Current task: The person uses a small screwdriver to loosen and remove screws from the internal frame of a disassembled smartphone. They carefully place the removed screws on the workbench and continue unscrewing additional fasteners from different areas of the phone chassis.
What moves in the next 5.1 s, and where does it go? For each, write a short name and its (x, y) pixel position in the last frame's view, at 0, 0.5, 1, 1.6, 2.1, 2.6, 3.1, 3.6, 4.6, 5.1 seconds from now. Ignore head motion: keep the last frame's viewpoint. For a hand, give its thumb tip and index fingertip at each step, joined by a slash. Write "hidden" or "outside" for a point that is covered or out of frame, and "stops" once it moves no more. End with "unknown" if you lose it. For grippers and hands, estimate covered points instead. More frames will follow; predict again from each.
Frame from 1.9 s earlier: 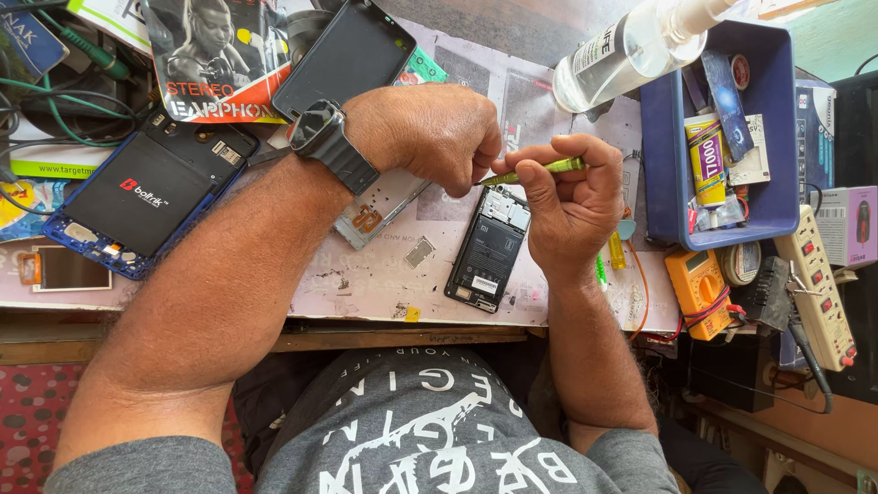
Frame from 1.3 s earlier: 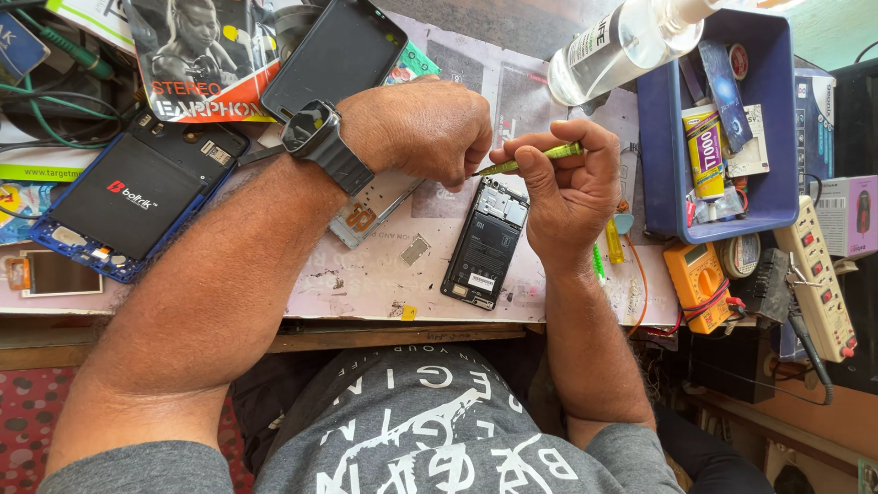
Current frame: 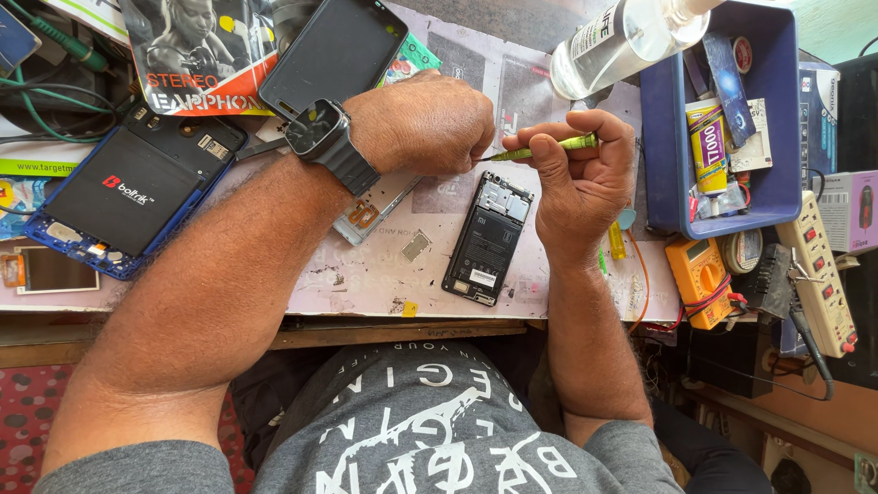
small green screwdriver: (540, 150) (543, 152) (545, 152) (546, 153) (549, 154) (547, 155) (546, 156) (547, 158) (568, 164) (607, 162)
left hand: (452, 166)/(463, 163) (467, 170)/(463, 155) (461, 152)/(461, 145) (458, 140)/(472, 146) (463, 149)/(465, 141) (463, 147)/(466, 137) (465, 137)/(470, 131) (463, 135)/(469, 132) (483, 135)/(486, 129) (499, 149)/(500, 143)
right hand: (540, 139)/(573, 118) (545, 139)/(579, 119) (550, 139)/(584, 118) (550, 141)/(584, 120) (553, 141)/(588, 121) (552, 140)/(586, 121) (551, 143)/(586, 125) (551, 142)/(586, 123) (574, 151)/(606, 136) (632, 158)/(668, 136)

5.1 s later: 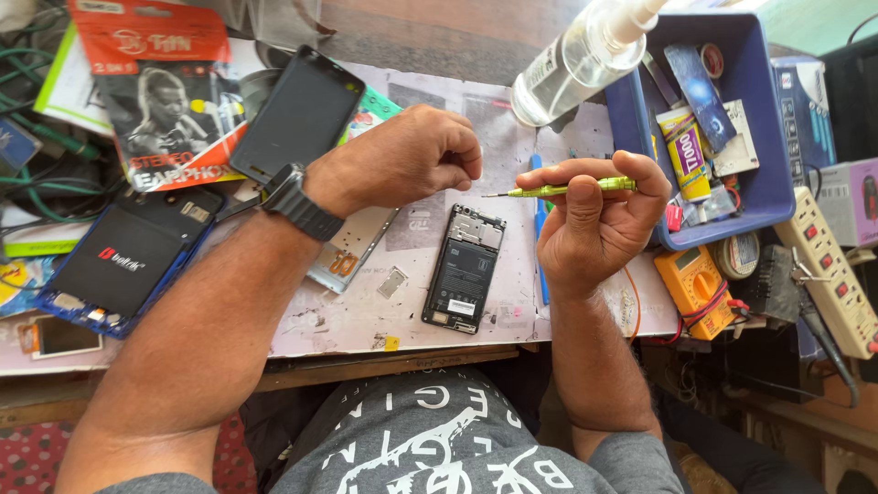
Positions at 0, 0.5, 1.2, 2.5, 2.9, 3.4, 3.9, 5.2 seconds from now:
small green screwdriver: (564, 189) (582, 204) (584, 196) (600, 196) (546, 162) (519, 164) (529, 162) (529, 161)
left hand: (469, 187)/(470, 181) (482, 219)/(480, 206) (485, 206)/(491, 208) (447, 175)/(464, 175) (447, 159)/(457, 161) (444, 143)/(443, 148) (470, 194)/(458, 180) (453, 181)/(454, 179)
right hand: (585, 184)/(617, 159) (602, 206)/(642, 179) (601, 198)/(637, 163) (610, 206)/(642, 174) (548, 165)/(569, 137) (514, 169)/(532, 138) (535, 166)/(559, 138) (527, 167)/(544, 136)

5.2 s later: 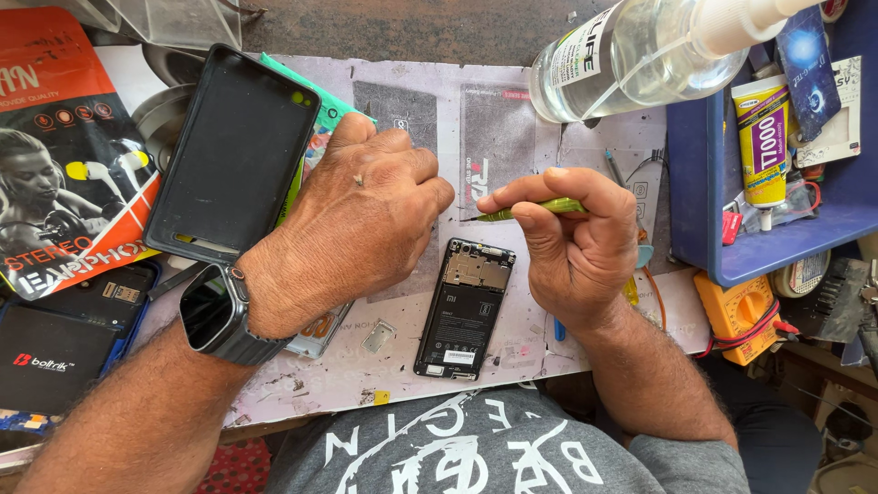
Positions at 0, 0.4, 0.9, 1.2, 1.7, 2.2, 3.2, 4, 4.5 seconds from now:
small green screwdriver: (530, 210) (516, 206) (529, 219) (538, 225) (582, 240) (578, 243) (566, 242) (540, 342) (566, 316)
left hand: (426, 213)/(427, 211) (430, 214)/(425, 214) (446, 242)/(430, 223) (455, 234)/(445, 228) (466, 245)/(453, 241) (475, 256)/(450, 244) (457, 254)/(451, 224) (401, 226)/(434, 214) (416, 243)/(433, 210)
right hand: (527, 216)/(555, 175) (512, 212)/(539, 173) (531, 227)/(567, 185) (538, 236)/(571, 191) (598, 259)/(658, 206) (592, 261)/(648, 212) (558, 254)/(631, 209) (533, 347)/(584, 330) (561, 314)/(614, 303)

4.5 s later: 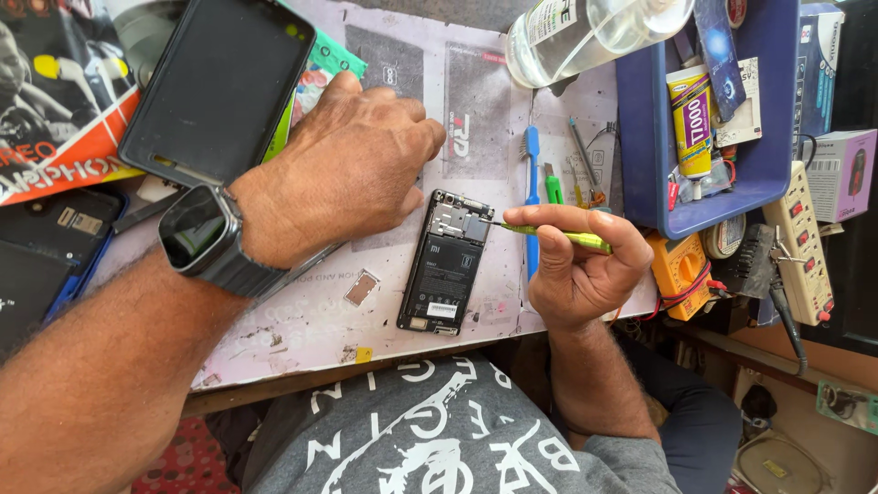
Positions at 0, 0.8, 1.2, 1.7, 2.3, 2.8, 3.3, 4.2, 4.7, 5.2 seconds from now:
small green screwdriver: (554, 235) (556, 214) (557, 219) (534, 248) (574, 196) (547, 205) (536, 204) (541, 196) (546, 194) (556, 191)
left hand: (409, 182)/(425, 151) (429, 216)/(419, 146) (436, 220)/(427, 149) (436, 246)/(427, 180) (436, 208)/(417, 141) (417, 200)/(402, 138) (418, 201)/(405, 137) (418, 200)/(403, 133) (417, 201)/(401, 140) (415, 197)/(401, 131)
right hand: (550, 234)/(597, 216) (553, 213)/(595, 194) (553, 214)/(593, 196) (530, 246)/(545, 214) (551, 202)/(590, 160) (536, 199)/(559, 156) (527, 201)/(553, 165) (529, 192)/(552, 154) (535, 194)/(566, 152) (526, 187)/(565, 144)

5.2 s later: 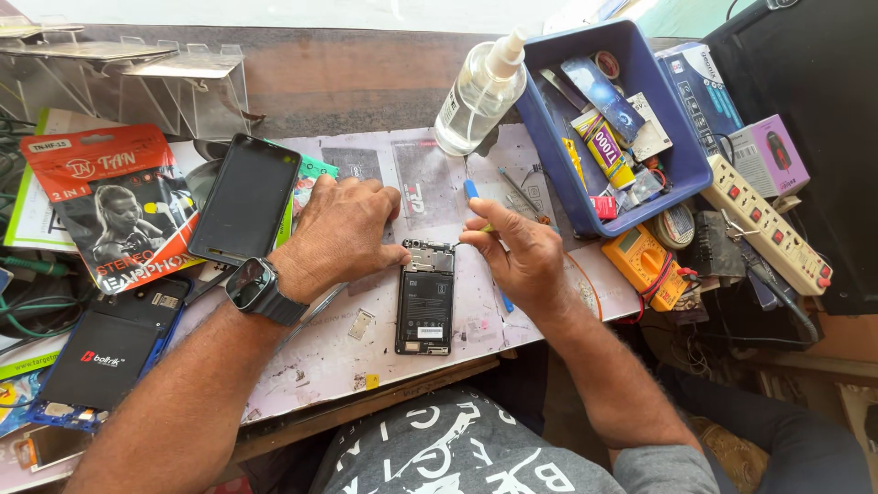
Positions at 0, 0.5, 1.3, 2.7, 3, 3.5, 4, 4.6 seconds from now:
small green screwdriver: (481, 231) (483, 238) (480, 232) (427, 215) (481, 197) (491, 184) (489, 179) (483, 200)
left hand: (403, 263)/(386, 223) (410, 264)/(390, 224) (413, 263)/(394, 222) (384, 170)/(383, 169) (404, 211)/(408, 200) (431, 219)/(421, 199) (433, 211)/(421, 201) (423, 206)/(412, 214)
right hand: (465, 234)/(474, 200) (467, 239)/(480, 210) (470, 232)/(471, 199) (420, 213)/(426, 176) (483, 189)/(508, 150) (513, 173)/(534, 141) (508, 166)/(519, 141) (490, 198)/(525, 166)

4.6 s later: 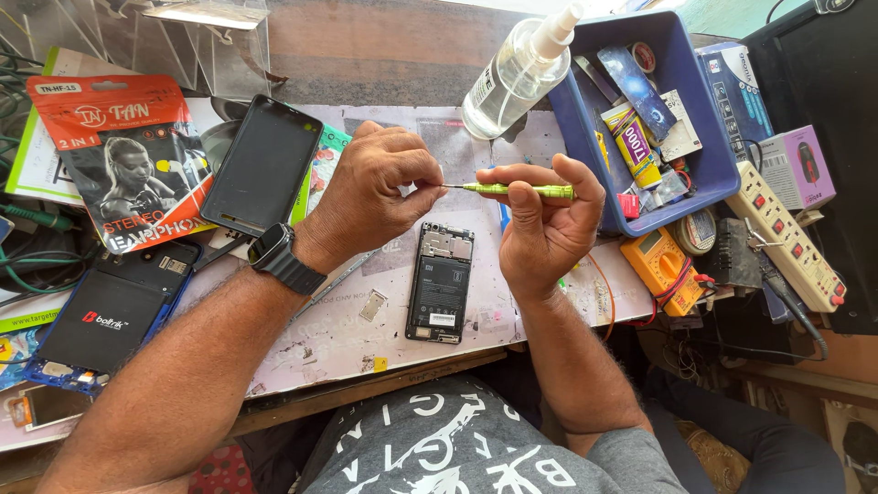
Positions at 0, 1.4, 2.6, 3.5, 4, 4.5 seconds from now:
small green screwdriver: (512, 189) (510, 189) (508, 191) (519, 256) stops
left hand: (447, 190)/(435, 197) (447, 194)/(433, 199) (442, 192)/(430, 199) (430, 226)/(428, 202) (428, 224)/(429, 202) (436, 238)/(430, 203)
right hand: (520, 187)/(561, 157) (520, 184)/(556, 152) (513, 187)/(551, 159) (516, 258)/(546, 228) (527, 249)/(554, 225) (523, 251)/(548, 225)

